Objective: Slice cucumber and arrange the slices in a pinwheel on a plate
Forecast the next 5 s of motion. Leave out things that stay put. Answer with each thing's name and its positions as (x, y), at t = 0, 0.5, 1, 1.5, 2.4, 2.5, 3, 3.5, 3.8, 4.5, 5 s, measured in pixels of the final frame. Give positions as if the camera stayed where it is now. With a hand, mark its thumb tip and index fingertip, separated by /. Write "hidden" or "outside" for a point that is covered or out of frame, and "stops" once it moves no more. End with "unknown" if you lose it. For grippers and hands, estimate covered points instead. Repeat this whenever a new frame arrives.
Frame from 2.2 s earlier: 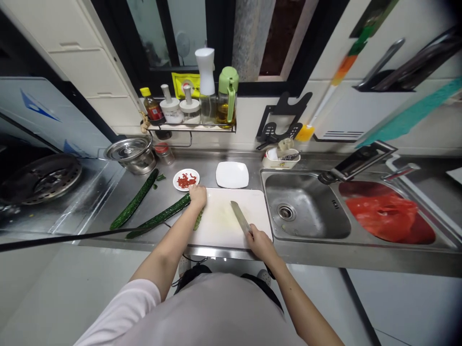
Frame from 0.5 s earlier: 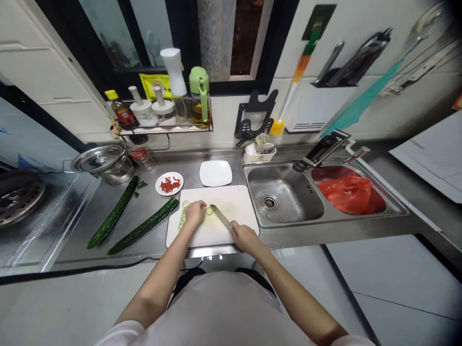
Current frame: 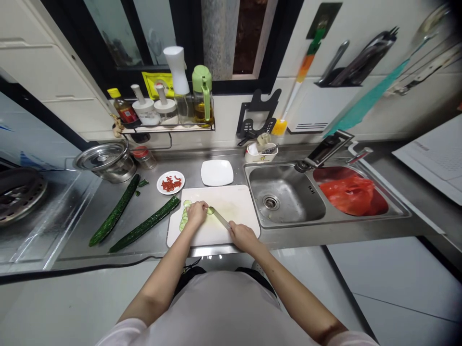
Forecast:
thin cucumber slice: (210, 210) (210, 210) (210, 210) (210, 210) (210, 210) (210, 211) (210, 210) (210, 211) (206, 212) (182, 227) (182, 229)
left hand: (204, 209)/(207, 208) (204, 209)/(208, 208) (205, 209)/(207, 208) (204, 208)/(207, 207) (204, 209)/(208, 208) (204, 208)/(207, 207) (206, 209)/(207, 207) (206, 209)/(208, 207) (202, 210)/(204, 208) (179, 228)/(180, 225) (177, 232)/(180, 228)
right hand: (231, 229)/(231, 229) (232, 227)/(231, 227) (234, 228)/(229, 226) (232, 231)/(227, 227) (233, 236)/(229, 232) (232, 235)/(228, 231) (235, 239)/(230, 234) stops

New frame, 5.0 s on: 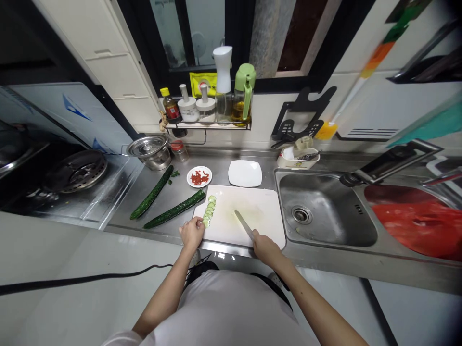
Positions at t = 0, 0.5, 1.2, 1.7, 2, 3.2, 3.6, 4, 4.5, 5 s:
kitchen knife with black handle: (247, 228) (253, 230) (272, 217) (272, 214) stops
white square plate: (245, 173) (245, 173) (245, 173) (245, 173) (245, 173) (244, 198) (241, 210) (240, 213) stops
left hand: (200, 224)/(203, 221) (203, 223)/(205, 219) (220, 216)/(223, 213) (233, 184)/(229, 179) (230, 182)/(227, 177) (225, 207)/(224, 203) (222, 219)/(221, 215) (221, 224)/(219, 219) stops
right hand: (258, 242)/(253, 239) (259, 238)/(258, 238) (276, 219)/(279, 216) (275, 219)/(278, 218) (275, 209)/(279, 209) (265, 206)/(264, 207) (263, 220)/(261, 220) (260, 225)/(259, 225) stops

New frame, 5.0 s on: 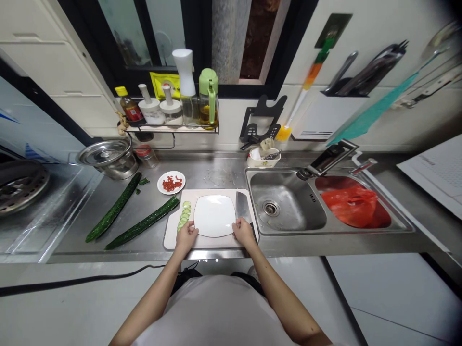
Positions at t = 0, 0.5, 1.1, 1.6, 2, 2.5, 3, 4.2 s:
thin cucumber slice: (180, 227) (180, 227) (180, 227) (178, 232) (203, 219) (215, 209) (215, 202) (214, 200)
left hand: (196, 229)/(196, 223) (197, 229)/(195, 223) (175, 233)/(173, 230) (180, 233)/(177, 233) (202, 217)/(199, 216) (208, 205)/(207, 214) (215, 205)/(213, 205) (214, 202)/(211, 196)
right hand: (235, 224)/(234, 224) (235, 224)/(234, 224) (240, 219)/(240, 216) (237, 219)/(237, 217) (216, 213)/(213, 210) (218, 205)/(216, 208) (220, 207)/(216, 208) (217, 203)/(216, 206)

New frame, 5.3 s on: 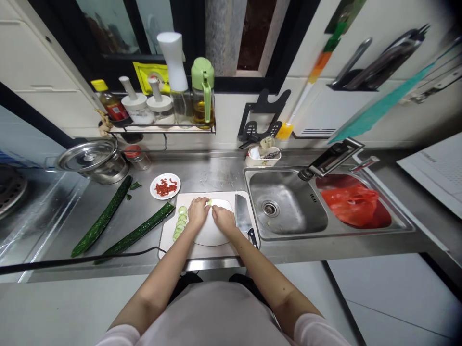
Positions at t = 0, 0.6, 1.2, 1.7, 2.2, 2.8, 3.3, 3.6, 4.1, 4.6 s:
thin cucumber slice: (176, 235) (176, 235) (176, 235) (176, 235) (176, 235) (177, 237) (193, 219) (202, 209) (206, 203) (208, 207)
left hand: (208, 205)/(209, 201) (208, 205)/(209, 202) (208, 205)/(208, 201) (182, 220)/(183, 216) (174, 238)/(171, 239) (175, 241)/(172, 241) (192, 220)/(186, 217) (202, 211)/(196, 207) (202, 202)/(202, 197) (208, 211)/(203, 199)
right hand: (214, 209)/(214, 210) (214, 210)/(213, 210) (214, 211)/(213, 211) (229, 216)/(226, 214) (230, 218)/(228, 215) (230, 221)/(227, 218) (213, 215)/(211, 212) (205, 208)/(203, 209) (209, 205)/(208, 206) (209, 212)/(211, 217)

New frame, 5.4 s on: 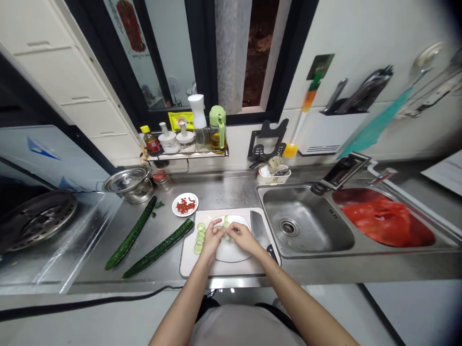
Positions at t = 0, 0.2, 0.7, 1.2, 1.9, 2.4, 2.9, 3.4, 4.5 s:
thin cucumber slice: (226, 235) (226, 234) (227, 225) (228, 223) (227, 221) (225, 221) (228, 219) stops
right hand: (226, 228)/(229, 235) (225, 228)/(228, 233) (229, 223)/(230, 225) (232, 221)/(231, 222) (231, 220)/(230, 221) (231, 220)/(231, 218) (231, 220)/(231, 218) (234, 219)/(236, 217) (237, 218)/(238, 218)

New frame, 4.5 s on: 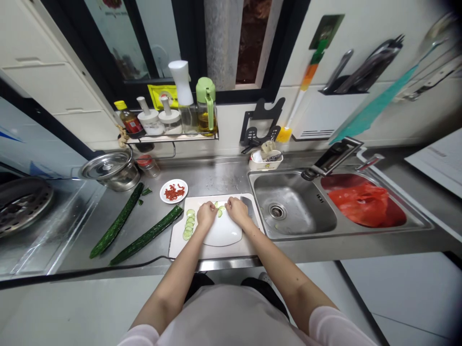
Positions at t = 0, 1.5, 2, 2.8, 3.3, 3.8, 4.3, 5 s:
thin cucumber slice: (187, 235) (187, 234) (203, 217) (218, 207) (216, 207) (214, 207) (215, 205) (229, 217)
left hand: (215, 209)/(214, 210) (184, 238)/(183, 236) (201, 218)/(197, 215) (214, 203)/(218, 213) (216, 205)/(215, 210) (218, 210)/(215, 211) (219, 209)/(216, 208) (233, 221)/(229, 223)
right hand: (227, 204)/(228, 204) (239, 224)/(237, 226) (223, 215)/(222, 213) (221, 202)/(222, 205) (220, 208)/(218, 209) (219, 209)/(220, 213) (221, 209)/(221, 212) (236, 223)/(234, 225)

